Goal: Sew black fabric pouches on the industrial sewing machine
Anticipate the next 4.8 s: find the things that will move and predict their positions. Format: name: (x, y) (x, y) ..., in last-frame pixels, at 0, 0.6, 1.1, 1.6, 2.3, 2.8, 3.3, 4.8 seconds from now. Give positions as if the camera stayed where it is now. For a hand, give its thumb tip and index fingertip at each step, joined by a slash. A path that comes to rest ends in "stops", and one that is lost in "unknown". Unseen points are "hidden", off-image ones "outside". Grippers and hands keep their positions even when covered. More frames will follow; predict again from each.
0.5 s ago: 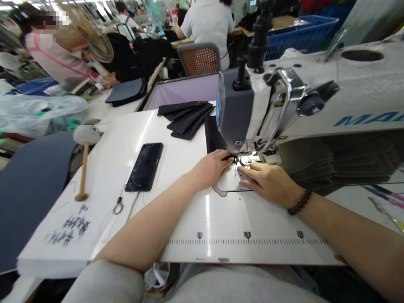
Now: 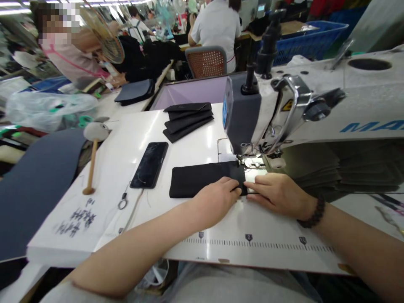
black fabric pouch: (207, 179) (208, 178) (206, 164) (205, 156) (202, 143) (227, 182) (224, 160) (225, 157)
left hand: (238, 201)/(239, 197) (235, 199)/(239, 193) (231, 181)/(237, 176) (232, 168)/(235, 167) (191, 157)/(204, 137) (216, 184)/(222, 174) (237, 179)/(235, 168) (237, 182)/(237, 181)
right hand: (249, 195)/(245, 187) (249, 200)/(249, 194) (246, 186)/(244, 176) (246, 186)/(244, 174) (247, 185)/(244, 176) (249, 188)/(245, 179) (247, 186)/(243, 180) (247, 188)/(245, 185)

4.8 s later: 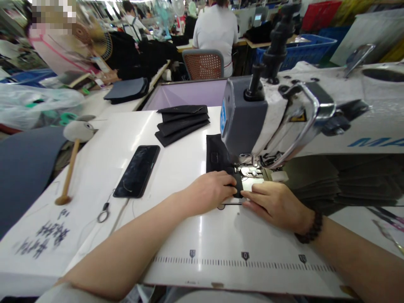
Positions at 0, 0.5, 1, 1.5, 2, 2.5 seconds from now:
black fabric pouch: (222, 164) (216, 153) (215, 148) (200, 159) (197, 186) (199, 187)
left hand: (234, 192)/(234, 190) (232, 184)/(234, 183) (231, 179)/(233, 175) (233, 186)/(227, 179) (235, 209)/(231, 206) (233, 209)/(236, 208)
right hand: (244, 200)/(242, 195) (243, 194)/(240, 184) (242, 193)/(239, 183) (243, 193)/(239, 183) (246, 197)/(241, 188) (245, 213)/(244, 207)

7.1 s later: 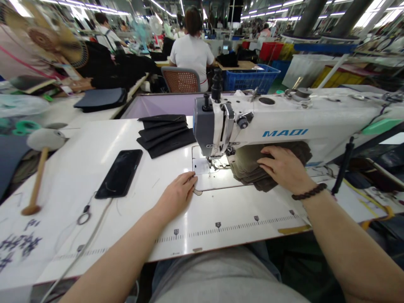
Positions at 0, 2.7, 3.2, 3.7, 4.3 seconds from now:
black and olive fabric pouch panel: (254, 158) (196, 209) (196, 204) (192, 205) (199, 198)
left hand: (194, 186)/(198, 180) (164, 238)/(176, 229) (164, 234)/(177, 224) (164, 225)/(174, 221) (167, 201)/(169, 206)

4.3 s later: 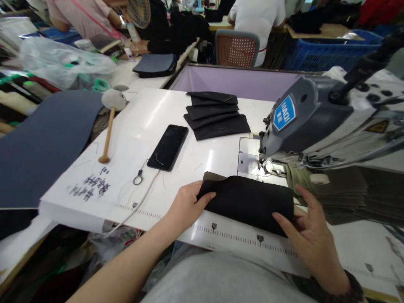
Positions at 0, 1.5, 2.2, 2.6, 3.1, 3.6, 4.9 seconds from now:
black and olive fabric pouch panel: (247, 202) (243, 204) (241, 203) (239, 202) (239, 202) (238, 202) (241, 203)
left hand: (211, 193)/(212, 198) (203, 198)/(210, 189) (203, 197)/(210, 189) (205, 195)/(210, 189) (206, 195)/(210, 189) (206, 194)/(210, 189) (235, 205)/(225, 188)
right hand: (278, 212)/(288, 187) (272, 218)/(268, 209) (273, 214)/(268, 207) (273, 212)/(267, 206) (274, 210)/(268, 204) (274, 208)/(268, 204) (243, 214)/(245, 196)

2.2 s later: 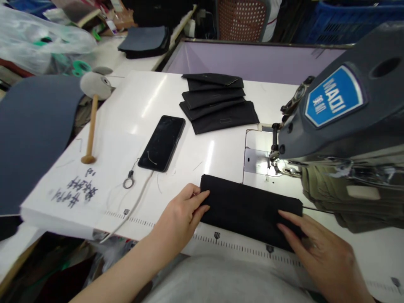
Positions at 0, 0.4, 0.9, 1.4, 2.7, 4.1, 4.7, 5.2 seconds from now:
black and olive fabric pouch panel: (250, 211) (248, 210) (246, 209) (246, 209) (250, 210) (251, 201) (246, 189) (244, 186)
left hand: (205, 203)/(212, 194) (207, 202)/(212, 193) (207, 202)/(212, 193) (208, 201)/(212, 193) (242, 213)/(230, 191) (235, 210)/(230, 193) (232, 177)/(241, 178) (256, 196)/(257, 174)
right hand: (289, 227)/(281, 215) (288, 223)/(280, 213) (290, 220)/(280, 210) (289, 217)/(280, 209) (252, 223)/(253, 201) unknown

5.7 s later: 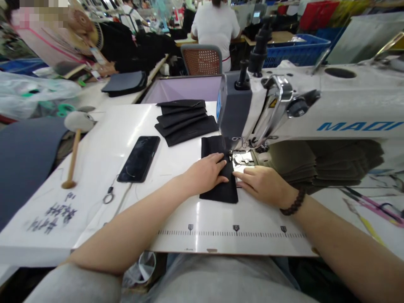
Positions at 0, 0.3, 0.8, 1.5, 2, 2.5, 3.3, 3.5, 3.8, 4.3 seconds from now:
black and olive fabric pouch panel: (218, 169) (218, 164) (219, 161) (219, 159) (219, 159) (218, 157) (215, 148) (215, 146) (214, 142) (213, 139)
left hand: (228, 179)/(225, 161) (228, 173)/(226, 156) (230, 170)/(227, 154) (230, 168)/(227, 153) (229, 167)/(228, 152) (227, 174)/(228, 168) (226, 175)/(229, 172) (226, 171)/(228, 170) (227, 167)/(228, 164) (226, 166)/(228, 160)
right hand: (238, 183)/(235, 177) (238, 180)/(234, 175) (238, 176)/(234, 170) (238, 174)/(233, 169) (238, 173)/(233, 166) (238, 178)/(233, 177) (237, 179)/(233, 175) (236, 177)/(233, 172) stops

